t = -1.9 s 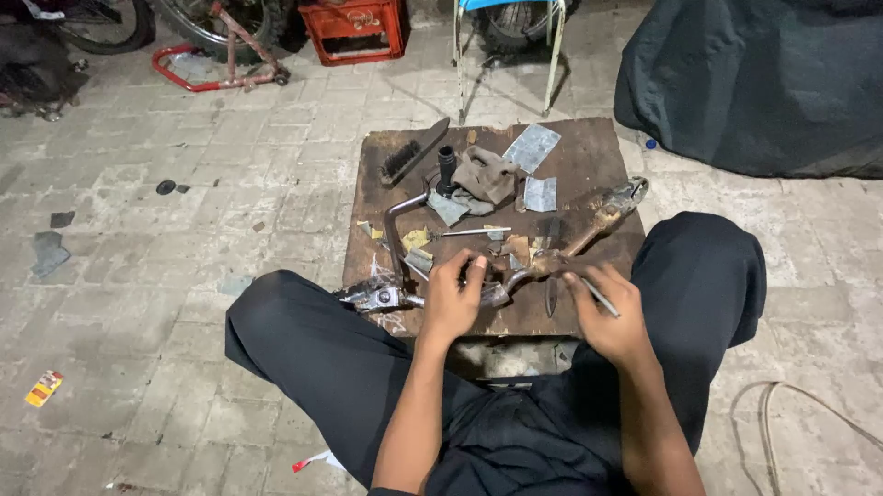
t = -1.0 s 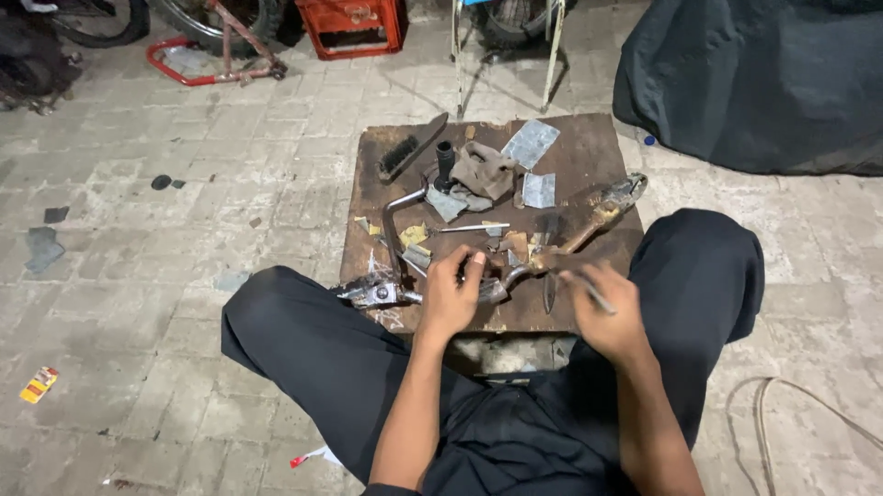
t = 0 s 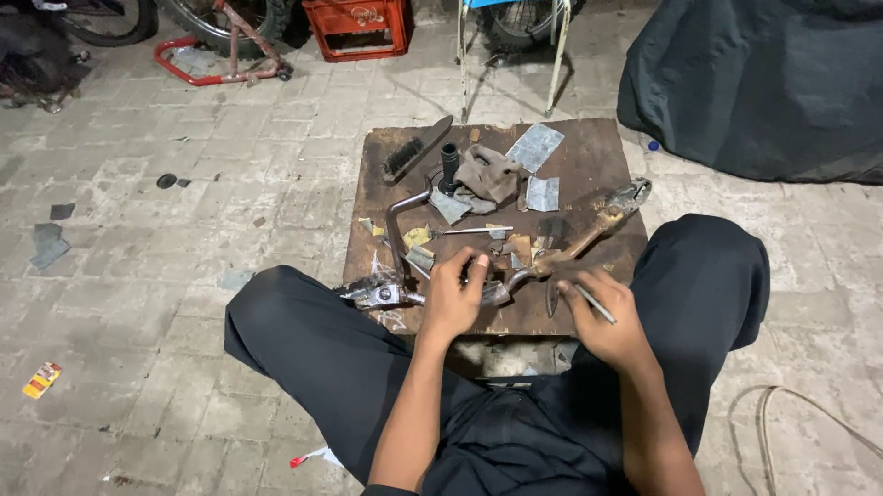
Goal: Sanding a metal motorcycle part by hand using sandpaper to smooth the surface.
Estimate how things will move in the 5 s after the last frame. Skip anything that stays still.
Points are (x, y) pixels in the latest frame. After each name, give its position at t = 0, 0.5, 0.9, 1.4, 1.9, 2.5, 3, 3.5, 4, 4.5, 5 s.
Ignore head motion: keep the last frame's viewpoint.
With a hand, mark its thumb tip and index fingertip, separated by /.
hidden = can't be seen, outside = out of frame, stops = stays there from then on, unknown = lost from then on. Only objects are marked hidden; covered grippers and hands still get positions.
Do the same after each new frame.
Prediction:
thin metal rod with sandpaper tip: (590, 300) (598, 304) (583, 307) (570, 312) (568, 316) (560, 317) (570, 296) (587, 156) (592, 287) (592, 305) (604, 290)
right hand: (563, 283)/(565, 301) (564, 280)/(568, 306) (556, 292)/(551, 285) (550, 309)/(549, 295) (547, 308)/(539, 292) (546, 304)/(538, 293) (551, 294)/(549, 288) (556, 138)/(543, 135) (570, 277)/(567, 285) (560, 305)/(558, 295) (582, 283)/(579, 292)

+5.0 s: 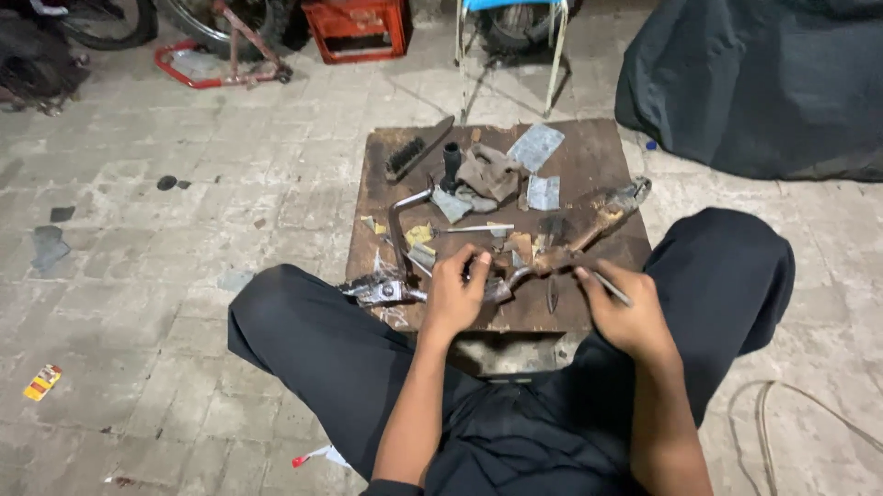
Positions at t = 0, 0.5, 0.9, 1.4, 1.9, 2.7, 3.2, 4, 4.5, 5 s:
thin metal rod with sandpaper tip: (606, 284) (603, 294) (594, 288) (602, 293) (597, 287) (541, 276) (552, 264) (545, 277) (550, 230) (570, 210)
left hand: (483, 257)/(487, 265) (480, 258)/(488, 263) (480, 258)/(488, 265) (481, 256)/(481, 266) (480, 258)/(486, 263) (483, 259)/(490, 266) (481, 260)/(487, 268) (484, 254)/(488, 263) (508, 281)/(497, 260) (504, 289)/(489, 273)
right hand: (584, 277)/(581, 287) (570, 284)/(574, 305) (567, 281)/(569, 275) (572, 282)/(571, 297) (562, 284)/(581, 289) (562, 308)/(565, 309) (568, 290)/(568, 301) (565, 306)/(563, 307) (568, 254)/(569, 249) (581, 224)/(582, 231)

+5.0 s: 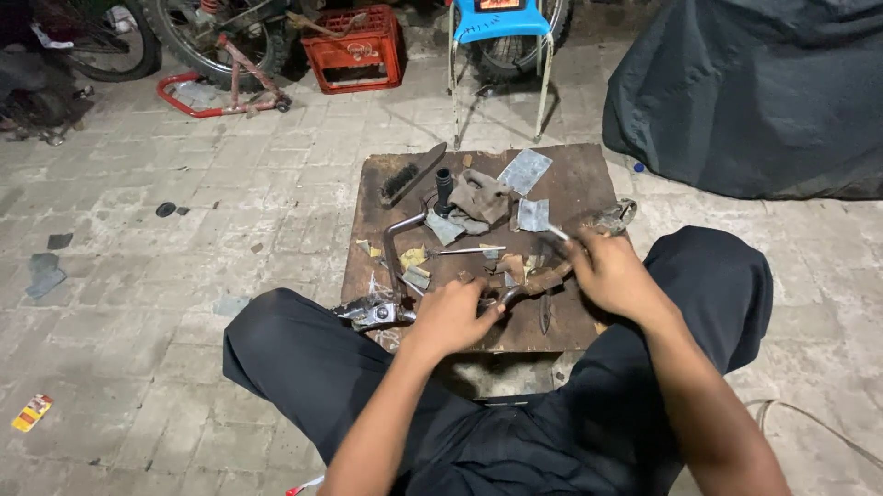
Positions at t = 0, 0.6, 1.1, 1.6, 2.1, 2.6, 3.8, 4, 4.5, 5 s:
thin metal rod with sandpaper tip: (559, 234) (570, 263) (581, 250) (583, 243) (577, 244) (582, 247) (580, 276) (580, 274) (574, 279) (572, 279)
left hand: (496, 311)/(482, 295) (505, 321)/(480, 317) (502, 299)/(504, 295) (507, 294)/(510, 287) (507, 299)/(512, 295) (505, 297)/(509, 294) (508, 300)/(511, 296) stops
right hand: (570, 248)/(571, 254) (560, 270)/(567, 275) (555, 256)/(593, 283) (563, 254)/(583, 275) (561, 259)/(580, 277) (562, 255)/(569, 268) (553, 279)/(558, 286) (556, 274)/(568, 289) (546, 283)/(547, 286) (552, 277)/(565, 300)

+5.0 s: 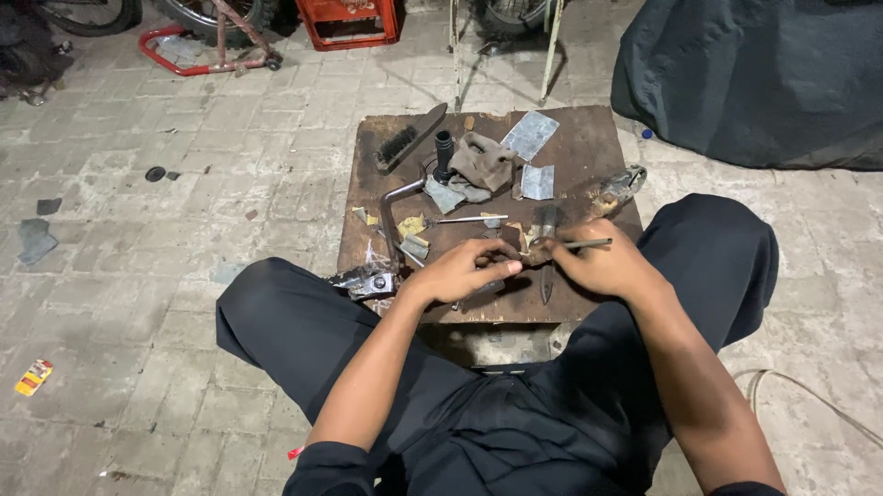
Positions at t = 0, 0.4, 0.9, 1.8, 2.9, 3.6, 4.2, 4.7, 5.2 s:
thin metal rod with sandpaper tip: (577, 244) (577, 245) (576, 246) (561, 261) stops
left hand: (514, 267)/(515, 264) (513, 268)/(516, 262) (513, 268)/(516, 262) (499, 267)/(497, 266) stops
right hand: (556, 243)/(569, 265) (553, 243)/(569, 268) (553, 244)/(569, 267) (528, 258)/(532, 273) (523, 265)/(532, 275) (521, 260)/(538, 277) (523, 260)/(538, 276) (524, 260)/(543, 275) (523, 259)/(529, 273)

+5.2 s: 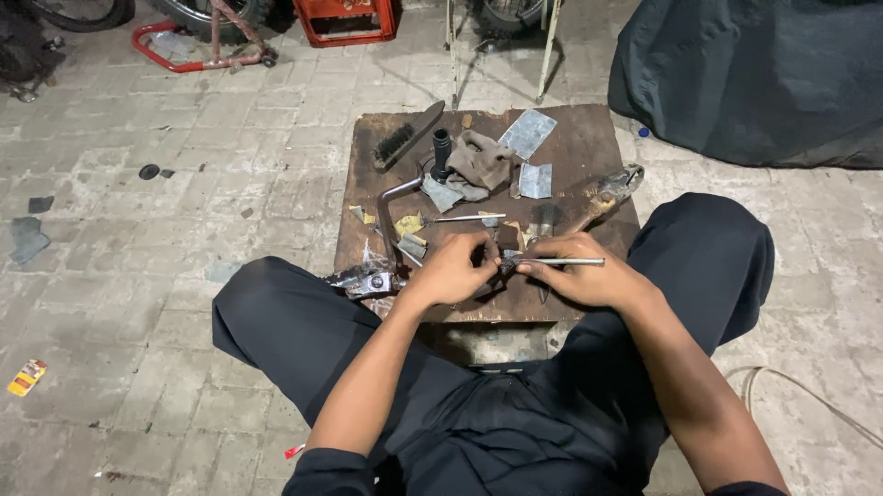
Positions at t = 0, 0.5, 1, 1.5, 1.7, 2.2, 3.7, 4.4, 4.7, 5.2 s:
thin metal rod with sandpaper tip: (557, 260) (557, 261) (554, 267) (555, 265) (555, 267) (553, 267) (549, 276) stops
right hand: (522, 259)/(528, 273) (521, 259)/(531, 276) (520, 270)/(523, 278) (523, 269)/(523, 273) (525, 269)/(525, 274) (524, 269)/(519, 269) (518, 277)/(511, 276) stops

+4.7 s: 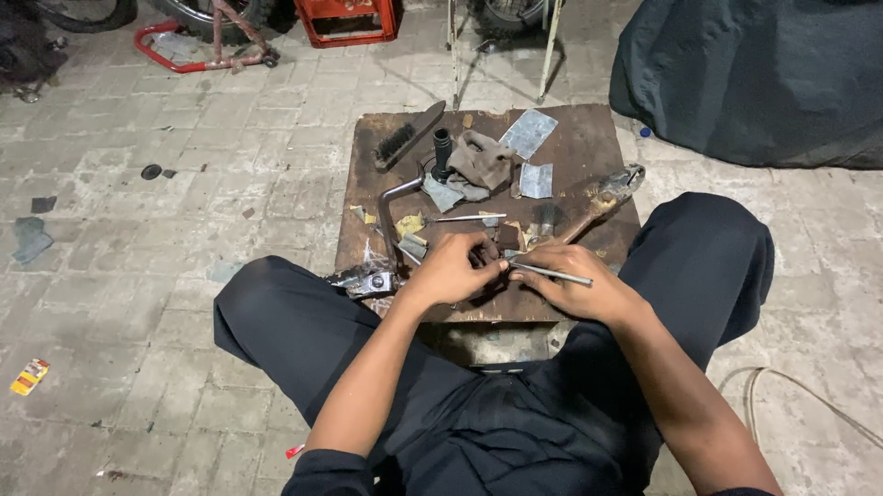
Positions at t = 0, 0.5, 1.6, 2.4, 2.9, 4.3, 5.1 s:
thin metal rod with sandpaper tip: (548, 273) (547, 274) (587, 238) (577, 238) (564, 255) (588, 243) (561, 270)
right hand: (519, 275)/(512, 268) (518, 275)/(513, 270) (560, 238)/(569, 250) (554, 239)/(567, 237) (554, 248)/(563, 253) (571, 237)/(580, 252) (536, 264)/(538, 266)

